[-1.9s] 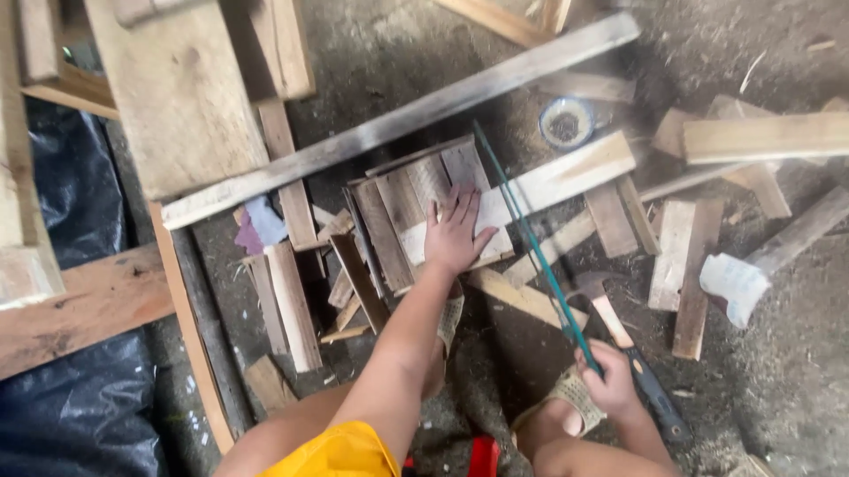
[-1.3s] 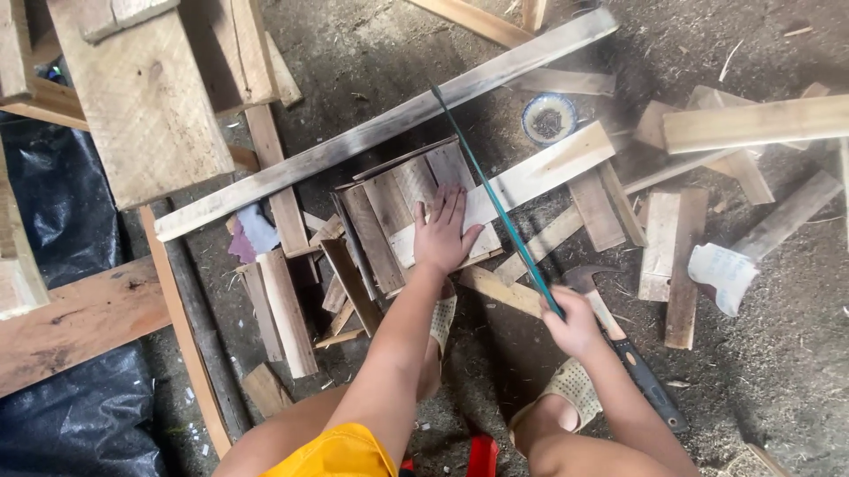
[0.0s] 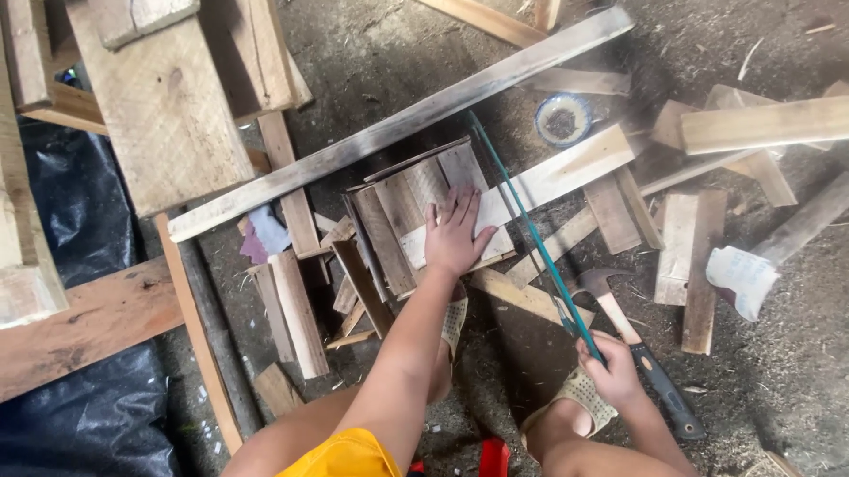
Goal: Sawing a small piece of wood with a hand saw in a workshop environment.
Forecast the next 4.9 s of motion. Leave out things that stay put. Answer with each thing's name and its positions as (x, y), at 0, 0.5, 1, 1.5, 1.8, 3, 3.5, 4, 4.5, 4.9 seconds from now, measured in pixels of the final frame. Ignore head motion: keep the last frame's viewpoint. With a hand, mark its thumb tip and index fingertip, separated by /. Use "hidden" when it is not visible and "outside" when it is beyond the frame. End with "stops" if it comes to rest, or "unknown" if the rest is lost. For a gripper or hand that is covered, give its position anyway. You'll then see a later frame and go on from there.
green hacksaw: (533, 233) (510, 208) (531, 239) (535, 238) (515, 203) (528, 227) (530, 222) (524, 206) (518, 210) (533, 212)
right hand: (586, 355)/(584, 363) (556, 318)/(555, 326) (590, 354)/(585, 360) (598, 351)/(595, 355) (554, 315)/(558, 319) (574, 352)/(572, 361) (579, 330)/(577, 346) (574, 311)/(571, 326) (561, 323)/(562, 333) (575, 302)/(564, 340)

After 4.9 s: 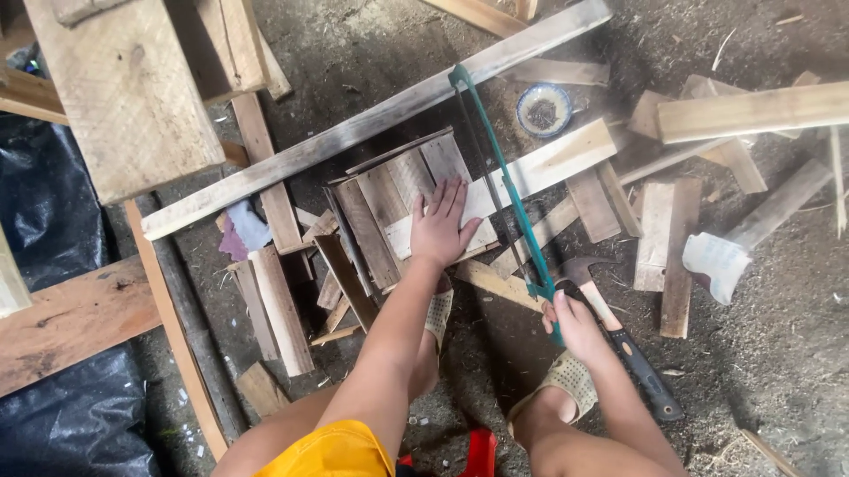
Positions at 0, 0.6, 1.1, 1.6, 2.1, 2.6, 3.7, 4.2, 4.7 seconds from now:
green hacksaw: (516, 201) (523, 217) (522, 216) (519, 216) (520, 213) (522, 211) (525, 213) (521, 216) (518, 214)
right hand: (559, 290)/(549, 327) (572, 315)/(579, 356) (578, 310)/(583, 358) (568, 314)/(564, 353) (571, 314)/(573, 356) (571, 295)/(575, 348) (573, 297)/(572, 343) (570, 317)/(565, 357) (562, 320)/(554, 354)

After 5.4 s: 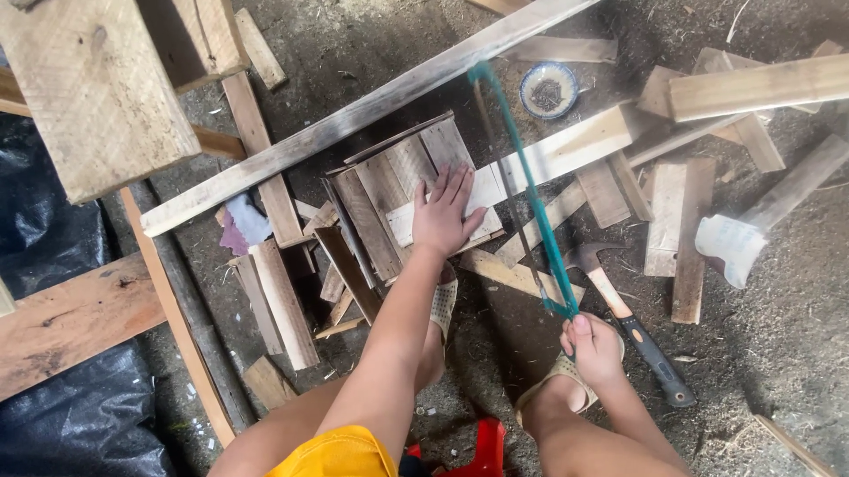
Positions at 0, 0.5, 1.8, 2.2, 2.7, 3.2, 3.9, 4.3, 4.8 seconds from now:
green hacksaw: (533, 195) (526, 162) (528, 203) (515, 199) (539, 226) (542, 224) (533, 227) (558, 170) (510, 159)
right hand: (579, 313)/(574, 350) (561, 259)/(554, 298) (578, 297)/(584, 343) (567, 297)/(576, 334) (594, 331)/(596, 363) (604, 329)/(610, 371) (586, 336)/(586, 363) (595, 297)/(586, 330) (559, 261)/(560, 302)

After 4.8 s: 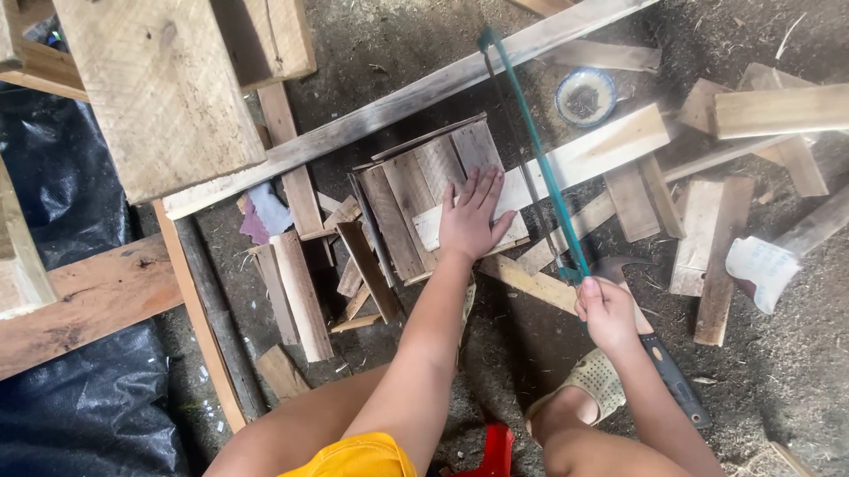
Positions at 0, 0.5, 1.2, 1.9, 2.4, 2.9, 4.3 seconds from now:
green hacksaw: (544, 167) (558, 217) (571, 223) (562, 219) (560, 224) (669, 217) (573, 187)
short pale wooden slat: (541, 176) (539, 177) (538, 179) (544, 171) (495, 158) (482, 197) (541, 183)
left hand: (513, 212)/(501, 174) (513, 209)/(500, 172) (515, 211)/(504, 174) (519, 204)/(499, 170) (490, 202)/(462, 207) (499, 211)/(490, 207) (518, 220)/(503, 179)
right hand: (587, 276)/(586, 318) (605, 335)/(607, 369) (627, 327)/(629, 377) (608, 340)/(603, 374) (616, 358)/(609, 384) (671, 374)/(652, 397) (614, 307)/(608, 342)

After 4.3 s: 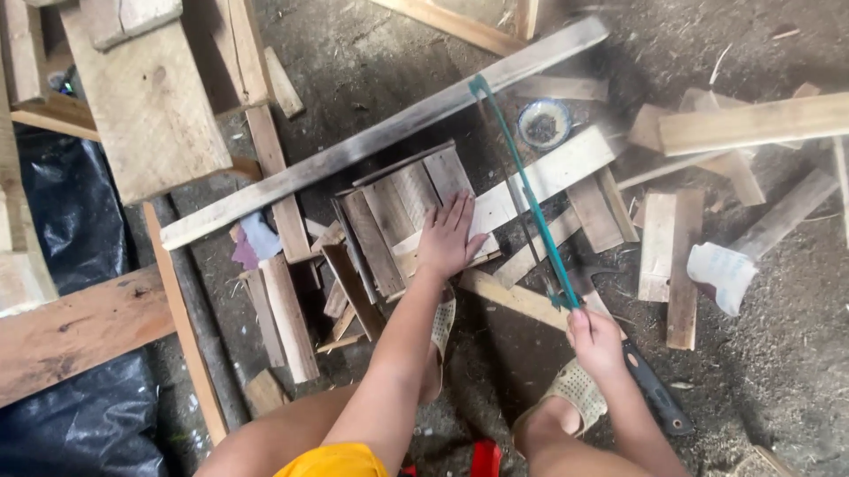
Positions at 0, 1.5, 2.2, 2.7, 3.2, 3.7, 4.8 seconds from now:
green hacksaw: (532, 201) (501, 188) (518, 209) (500, 193) (508, 188) (526, 216) (514, 198)
right hand: (576, 310)/(575, 345) (545, 273)/(556, 310) (570, 305)/(572, 339) (552, 282)/(562, 321) (560, 270)/(573, 312) (580, 308)/(588, 350) (580, 281)/(593, 324)

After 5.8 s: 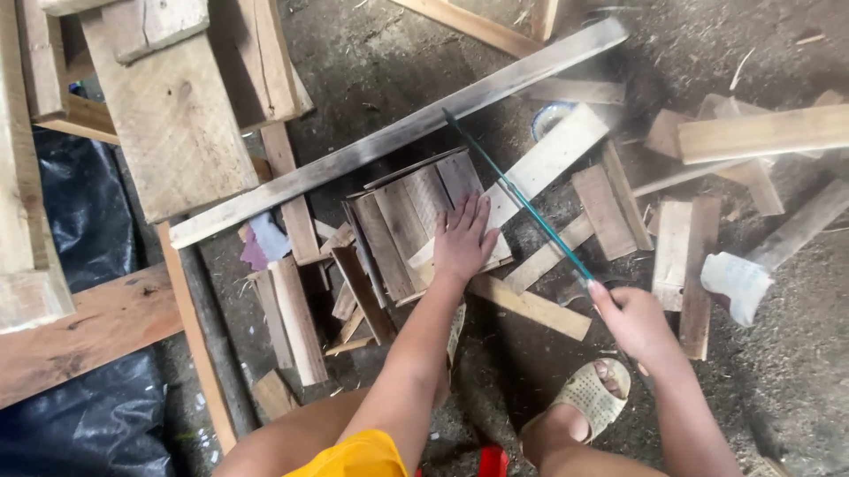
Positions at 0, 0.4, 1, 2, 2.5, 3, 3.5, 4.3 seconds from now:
green hacksaw: (524, 203) (562, 245) (562, 252) (531, 209) (526, 183) (561, 235) (559, 234) (536, 213)
short pale wooden slat: (509, 195) (514, 199) (515, 201) (518, 203) (519, 201) (510, 192) (511, 193) (520, 210)
left hand: (497, 227)/(486, 197) (498, 232)/(491, 202) (500, 236)/(496, 204) (500, 233)/(494, 203) (501, 235)/(495, 204) (501, 229)/(492, 197) (498, 227)/(490, 198) (498, 246)/(500, 217)
right hand: (588, 282)/(621, 317) (630, 339)/(640, 388) (623, 357)/(622, 397) (581, 303)/(590, 346) (575, 272)/(573, 312) (633, 320)/(664, 363) (629, 319)/(670, 359) (577, 307)/(576, 343)

